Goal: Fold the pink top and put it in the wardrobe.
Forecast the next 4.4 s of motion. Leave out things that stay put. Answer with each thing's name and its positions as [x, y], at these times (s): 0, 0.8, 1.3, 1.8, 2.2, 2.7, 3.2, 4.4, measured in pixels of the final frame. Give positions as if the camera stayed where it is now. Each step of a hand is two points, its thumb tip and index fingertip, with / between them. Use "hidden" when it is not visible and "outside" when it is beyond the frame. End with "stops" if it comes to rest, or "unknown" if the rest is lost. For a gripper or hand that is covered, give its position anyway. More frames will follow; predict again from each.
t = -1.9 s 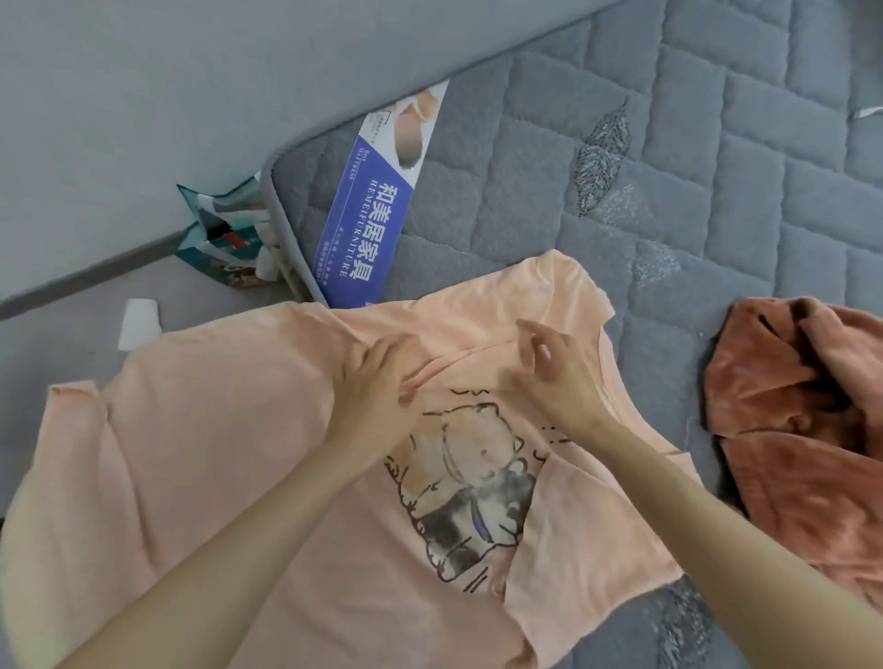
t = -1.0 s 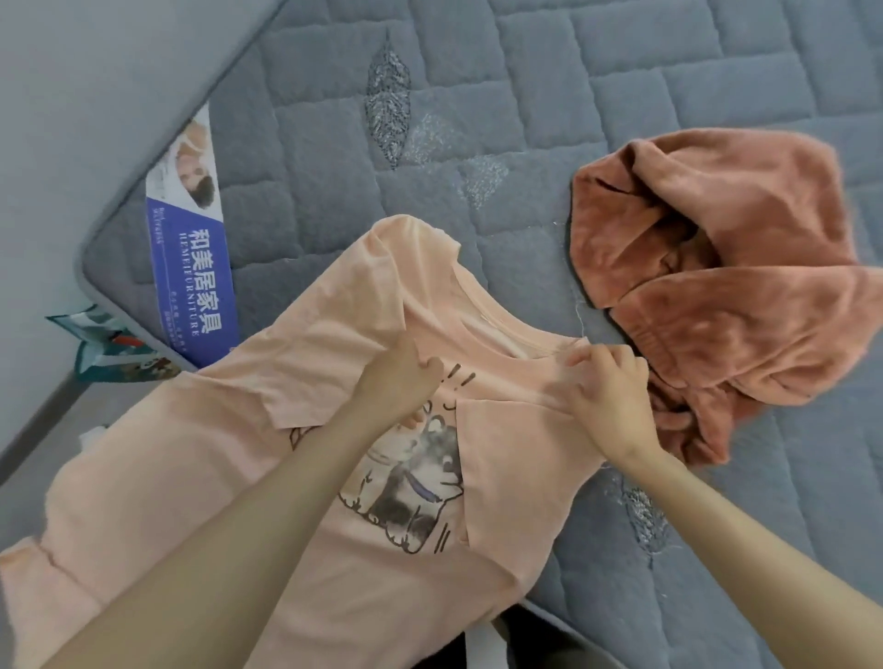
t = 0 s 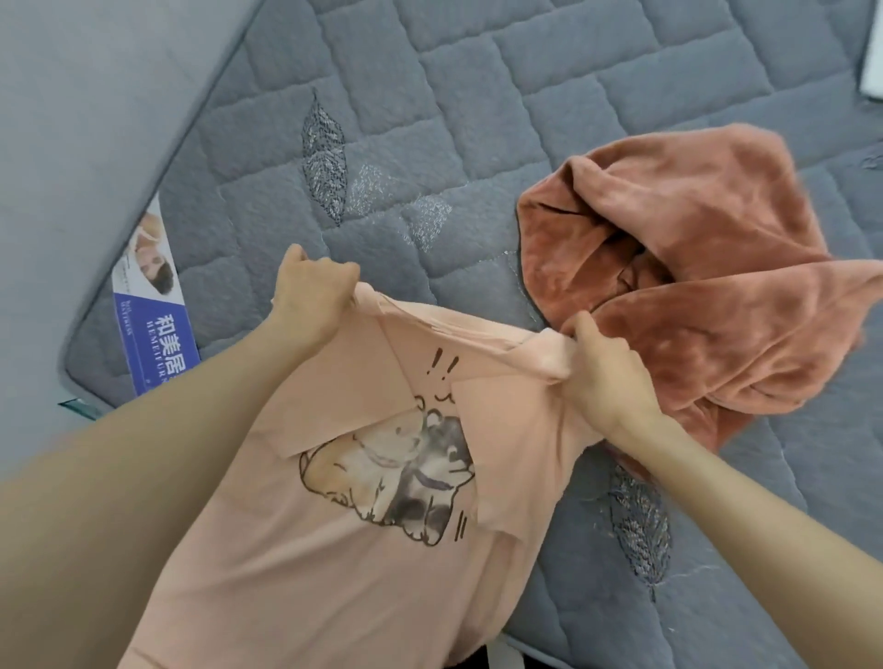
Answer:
pink T-shirt: [373, 490] [342, 515] [332, 521] [367, 502] [365, 493] [393, 421] [387, 400] [371, 412]
left hand: [324, 289]/[342, 284] [251, 431]/[280, 408] [245, 414]/[256, 402] [396, 370]/[387, 316] [333, 345]/[355, 318] [295, 281]/[323, 250] [258, 266]/[283, 242] [199, 500]/[219, 496]
right hand: [575, 370]/[569, 337] [482, 503]/[417, 454] [456, 543]/[449, 541] [578, 440]/[574, 432] [520, 432]/[529, 415] [586, 300]/[569, 290] [567, 342]/[542, 315] [446, 540]/[436, 527]

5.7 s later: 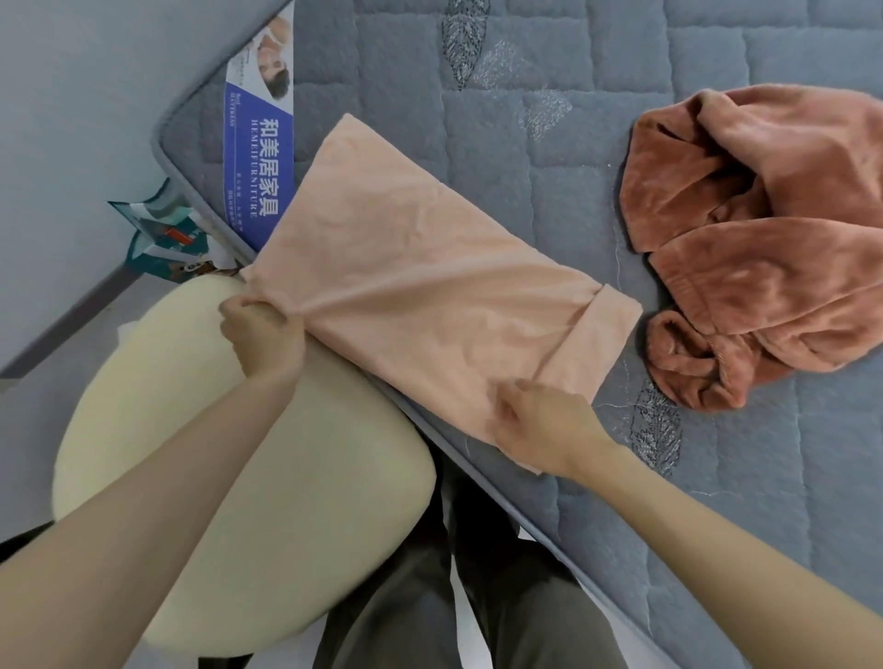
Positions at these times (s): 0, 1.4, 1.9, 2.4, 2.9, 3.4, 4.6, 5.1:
pink T-shirt: [435, 290] [457, 290] [445, 299] [451, 299] [402, 214] outside [439, 277] [442, 280]
left hand: [294, 317]/[260, 300] [420, 316]/[399, 268] [356, 315]/[324, 331] [357, 281]/[346, 308] [239, 102]/[250, 137] outside [370, 341]/[361, 338] [382, 330]/[375, 348]
right hand: [493, 416]/[505, 408] [566, 304]/[566, 290] [420, 208]/[448, 196] [431, 192]/[442, 199] [416, 9]/[420, 45] outside [542, 320]/[552, 300] [527, 292]/[516, 293]

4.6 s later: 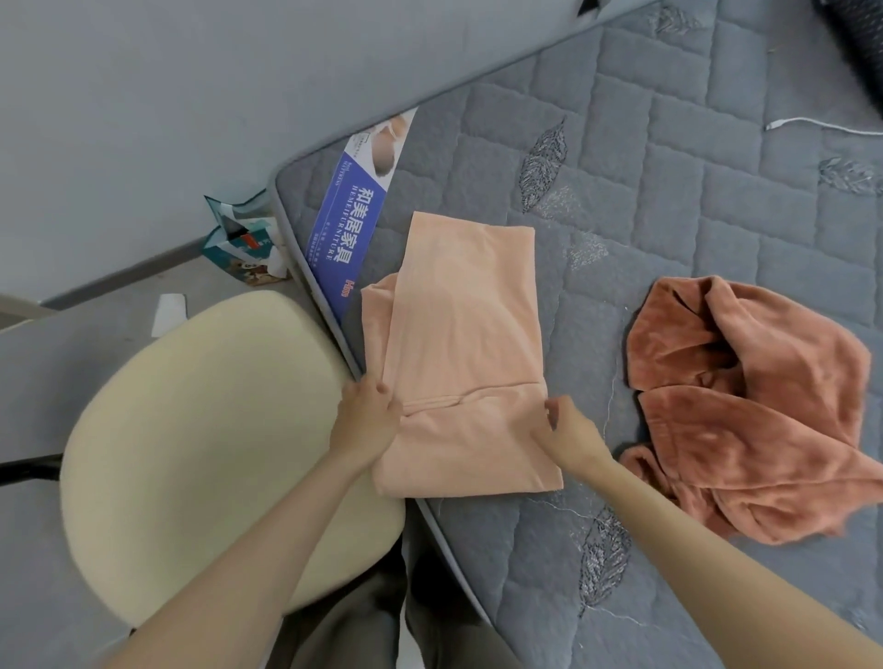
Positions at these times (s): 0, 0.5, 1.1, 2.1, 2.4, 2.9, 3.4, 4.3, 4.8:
pink T-shirt: [462, 359] [464, 361] [445, 377] [454, 384] [445, 365] [446, 365] [465, 440] [444, 396] [440, 400]
left hand: [390, 395]/[382, 388] [401, 386]/[391, 399] [432, 458]/[424, 429] [414, 429]/[402, 419] [444, 452]/[447, 402] [396, 464]/[432, 415] [412, 470]/[408, 469] [410, 391]/[392, 353] [405, 392]/[363, 365]
right hand: [536, 422]/[549, 406] [530, 394]/[521, 391] [498, 461]/[478, 420] [533, 415]/[552, 395] [490, 448]/[482, 395] [527, 458]/[482, 413] [557, 469]/[550, 481] [475, 391]/[504, 353] [460, 387]/[504, 345]

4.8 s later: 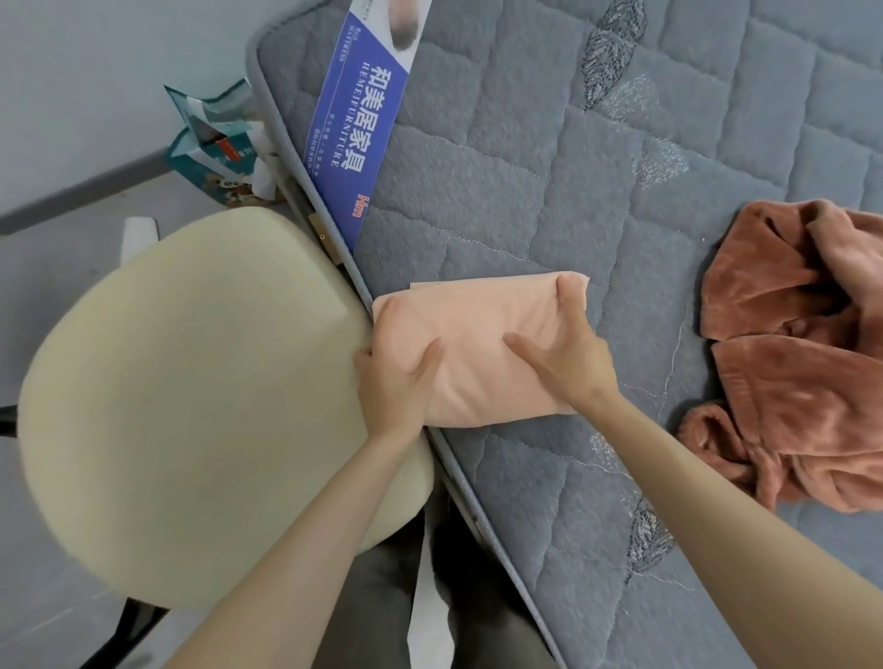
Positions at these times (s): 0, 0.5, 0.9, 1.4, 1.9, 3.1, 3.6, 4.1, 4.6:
pink T-shirt: [479, 349] [458, 424] outside outside hidden hidden hidden hidden hidden
left hand: [436, 339]/[383, 304] [380, 443]/[333, 417] outside outside unknown
right hand: [505, 333]/[558, 282] [494, 407]/[531, 311] outside/[340, 661] unknown

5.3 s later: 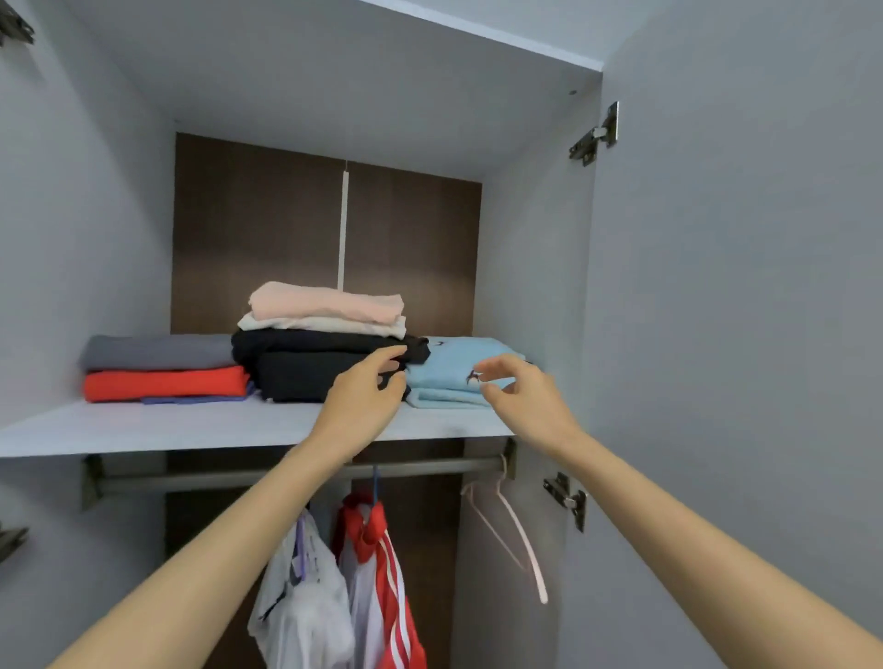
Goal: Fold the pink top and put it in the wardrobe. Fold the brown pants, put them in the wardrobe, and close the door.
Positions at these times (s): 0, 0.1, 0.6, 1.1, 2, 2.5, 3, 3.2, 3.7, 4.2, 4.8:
left hand: [400, 371]/[404, 341] [418, 402]/[421, 369] [489, 661]/[505, 591] unknown
right hand: [486, 383]/[473, 368] [514, 419]/[499, 403] outside unknown

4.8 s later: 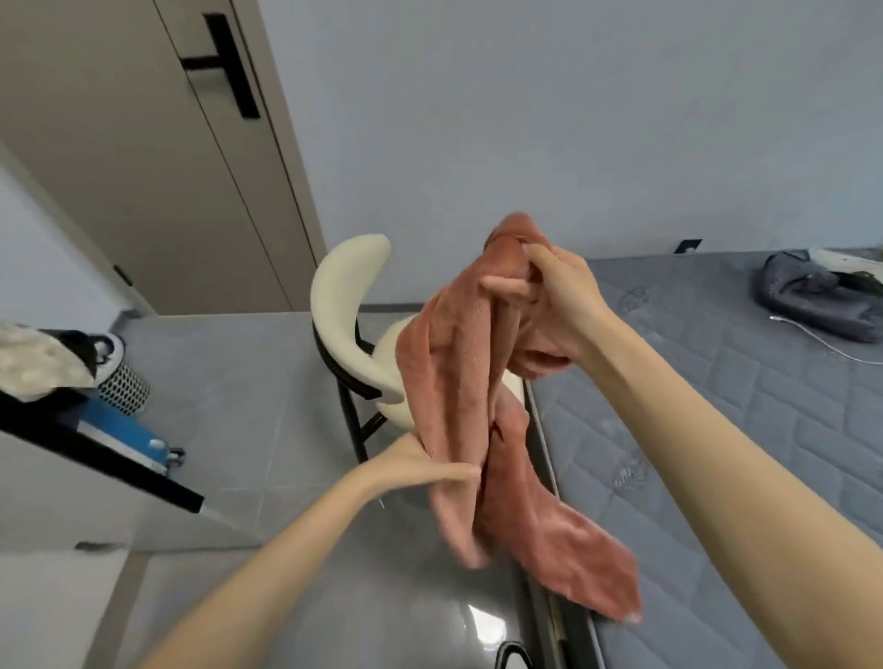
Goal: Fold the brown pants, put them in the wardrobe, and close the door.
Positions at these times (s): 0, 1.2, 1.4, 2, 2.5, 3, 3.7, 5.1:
rust-brown fleece pants: [483, 407] [472, 366] [456, 363] [404, 489] [328, 469] [376, 498] [429, 482] [418, 488]
left hand: [483, 465]/[468, 421] [516, 402]/[451, 345] [448, 369]/[424, 351] [351, 337]/[395, 327] [182, 335]/[250, 328] [326, 479]/[236, 332] [384, 391]/[389, 411] [359, 414]/[297, 350]
right hand: [517, 251]/[509, 256] [421, 231]/[428, 239] [419, 214]/[413, 216] [411, 467]/[422, 373] [407, 391]/[423, 383] [365, 369]/[321, 385] [437, 348]/[451, 360] [426, 384]/[394, 346]

